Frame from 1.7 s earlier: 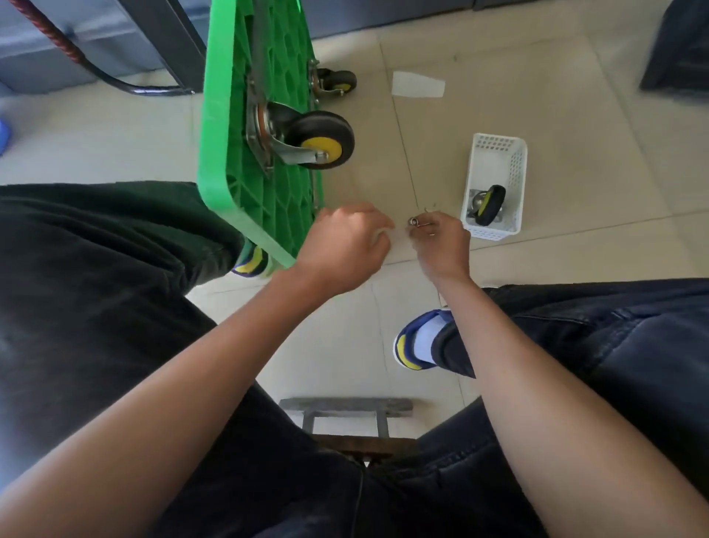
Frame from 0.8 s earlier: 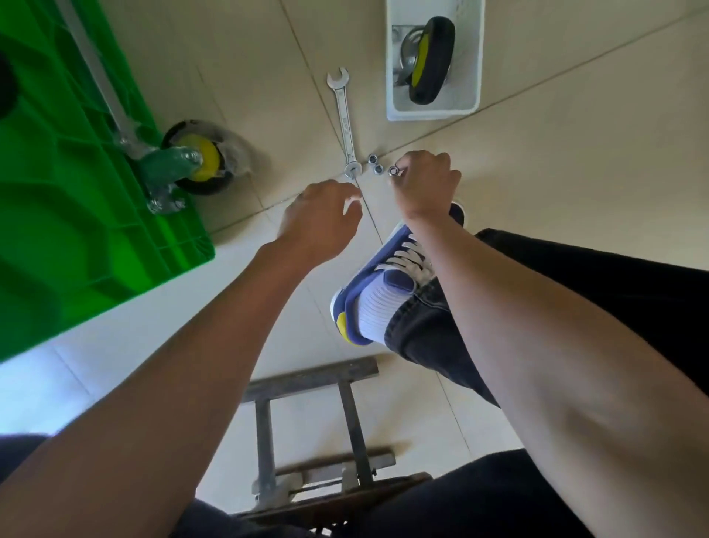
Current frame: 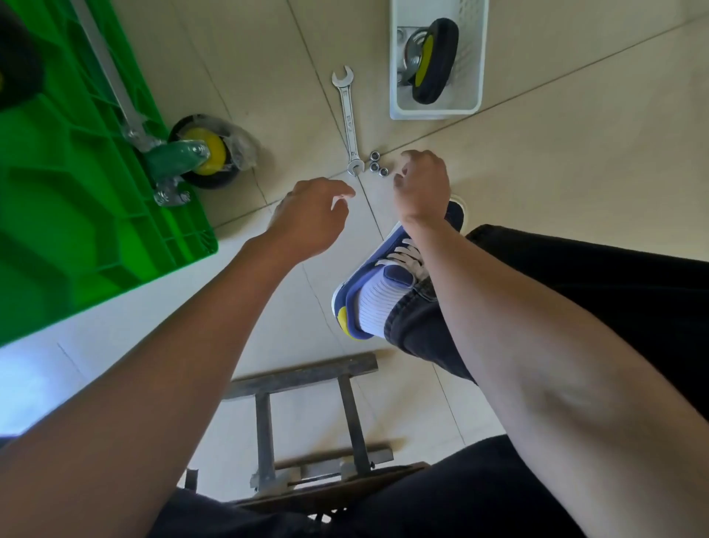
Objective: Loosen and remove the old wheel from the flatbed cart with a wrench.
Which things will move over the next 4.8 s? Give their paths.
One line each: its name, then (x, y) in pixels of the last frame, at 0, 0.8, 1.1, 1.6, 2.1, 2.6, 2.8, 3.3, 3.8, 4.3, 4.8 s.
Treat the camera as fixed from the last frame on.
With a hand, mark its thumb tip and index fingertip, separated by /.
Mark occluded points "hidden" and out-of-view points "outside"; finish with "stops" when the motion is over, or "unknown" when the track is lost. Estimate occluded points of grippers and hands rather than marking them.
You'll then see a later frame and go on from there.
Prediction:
left hand: (340, 196)/(353, 191) (182, 259)/(222, 214) outside unknown
right hand: (409, 173)/(406, 173) (327, 126)/(295, 104) (152, 132)/(121, 89) unknown

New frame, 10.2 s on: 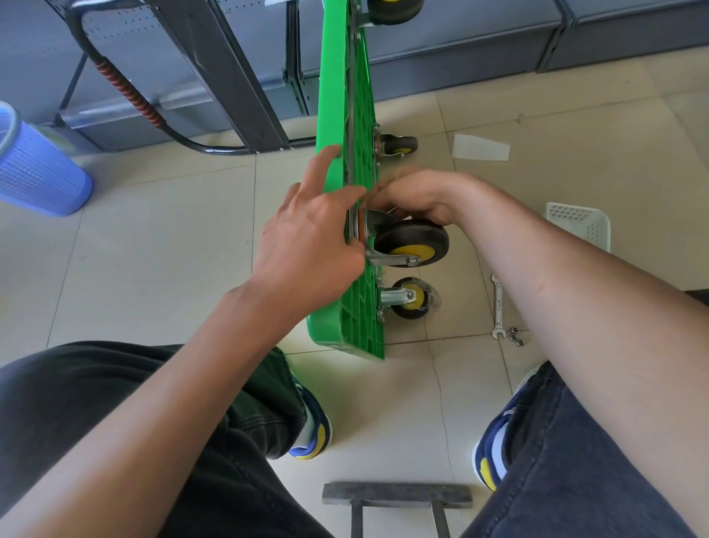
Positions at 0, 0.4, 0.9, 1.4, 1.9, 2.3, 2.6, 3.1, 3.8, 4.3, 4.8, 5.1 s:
left hand: (352, 233)/(364, 185) (352, 233)/(365, 187) (352, 232)/(363, 183) (351, 231)/(361, 192) (352, 232)/(362, 192) (352, 231)/(362, 187) (346, 231)/(357, 183) (356, 228)/(351, 192) (399, 248)/(393, 207) (477, 343)/(478, 322) (450, 391)/(450, 383) (437, 415)/(441, 410)
right hand: (368, 211)/(363, 213) (369, 211)/(359, 209) (366, 217)/(366, 220) (371, 218)/(361, 214) (373, 221)/(364, 215) (373, 217)/(364, 213) (381, 207)/(371, 200) (379, 200)/(372, 197) (434, 206)/(422, 202) (503, 265)/(495, 261) (487, 374)/(475, 376) (460, 414)/(452, 411)

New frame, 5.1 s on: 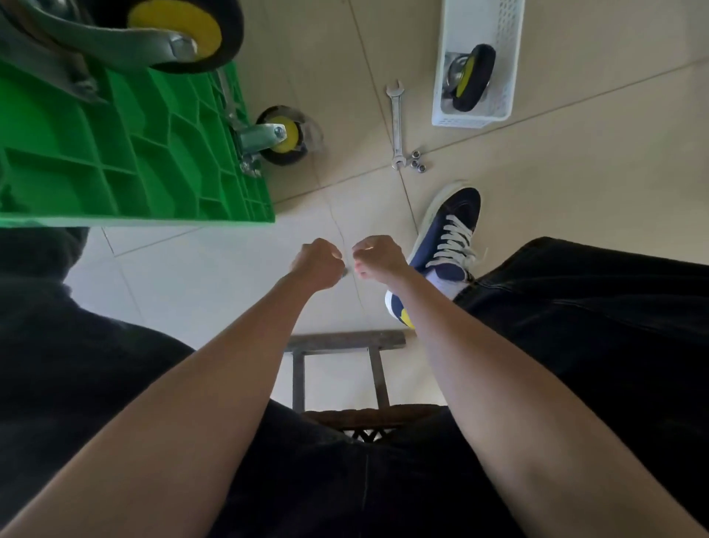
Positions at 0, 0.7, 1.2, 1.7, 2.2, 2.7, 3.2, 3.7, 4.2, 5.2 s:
black and yellow swivel caster (old): (138, 28) (138, 28) (138, 28) (138, 28) (138, 28) (138, 28) (138, 28) (123, 0) (123, 3) (323, 60)
small silver nut: (347, 270) (340, 275) (347, 245) (394, 175) (407, 173) stops
left hand: (333, 265)/(341, 259) (320, 269)/(328, 260) (330, 245)/(338, 239) (350, 183)/(357, 180) (360, 179)/(369, 185) (359, 164)/(369, 158) (286, 118)/(270, 90) (195, 70)/(145, 35) (203, 96)/(116, 35) (324, 120)/(316, 75)
right hand: (360, 257)/(352, 256) (348, 277)/(345, 270) (354, 241)/(354, 237) (404, 171)/(402, 169) (416, 170)/(417, 164) (428, 161)/(429, 156) (353, 67)/(342, 32) (169, 43)/outside (163, 47)/outside (355, 82)/(362, 50)

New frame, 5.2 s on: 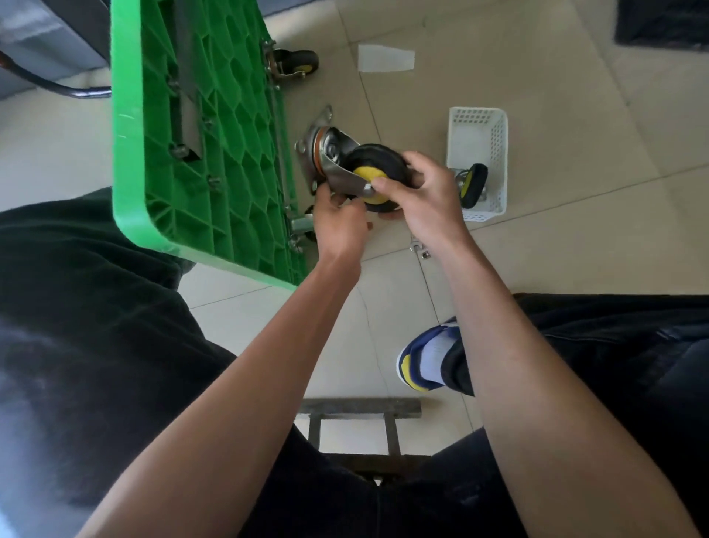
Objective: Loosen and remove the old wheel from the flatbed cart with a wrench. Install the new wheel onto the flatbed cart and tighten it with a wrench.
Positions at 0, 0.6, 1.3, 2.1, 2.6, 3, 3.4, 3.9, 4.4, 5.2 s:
black and yellow swivel caster (old): (357, 171) (457, 236) (468, 256) (471, 255) (461, 256) stops
black and yellow swivel caster (new): (471, 185) (471, 185) (471, 185) (471, 185) (471, 185) (471, 181) (473, 180) (486, 165) (458, 151) (392, 132)
left hand: (355, 207)/(352, 180) (448, 247)/(456, 248) (453, 275)/(480, 256) (460, 263)/(471, 249) (433, 218)/(446, 202) (445, 191)/(453, 176) (451, 199)/(459, 189) (457, 186)/(455, 172) (414, 143)/(416, 149) (328, 78)/(358, 108)
right hand: (377, 184)/(382, 166) (476, 238)/(481, 239) (483, 252)/(490, 254) (475, 260)/(487, 255) (478, 219)/(491, 206) (460, 185)/(476, 177) (469, 188)/(471, 184) (488, 167)/(487, 172) (480, 155)/(475, 150) (357, 121)/(394, 102)

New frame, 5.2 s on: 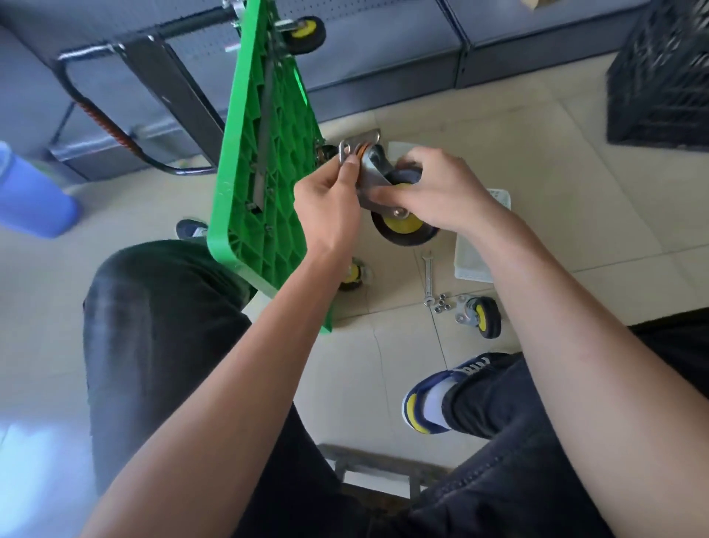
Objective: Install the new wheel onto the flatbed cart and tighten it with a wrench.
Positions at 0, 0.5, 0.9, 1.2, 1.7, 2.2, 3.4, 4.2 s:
black and yellow swivel caster (new): (390, 197) (324, 169) (300, 157) (291, 156) (280, 188) (275, 191) (263, 193) (267, 193)
left hand: (348, 164)/(367, 182) (282, 152)/(302, 149) (267, 131)/(272, 121) (261, 145)/(264, 128) (251, 184)/(239, 139) (256, 199)/(242, 140) (244, 196)/(243, 138) (249, 196)/(244, 138)
right hand: (364, 188)/(393, 180) (278, 170)/(301, 147) (259, 159)/(274, 131) (267, 185)/(275, 142) (272, 217)/(267, 171) (269, 217)/(272, 181) (254, 220)/(260, 187) (257, 216)/(256, 170)

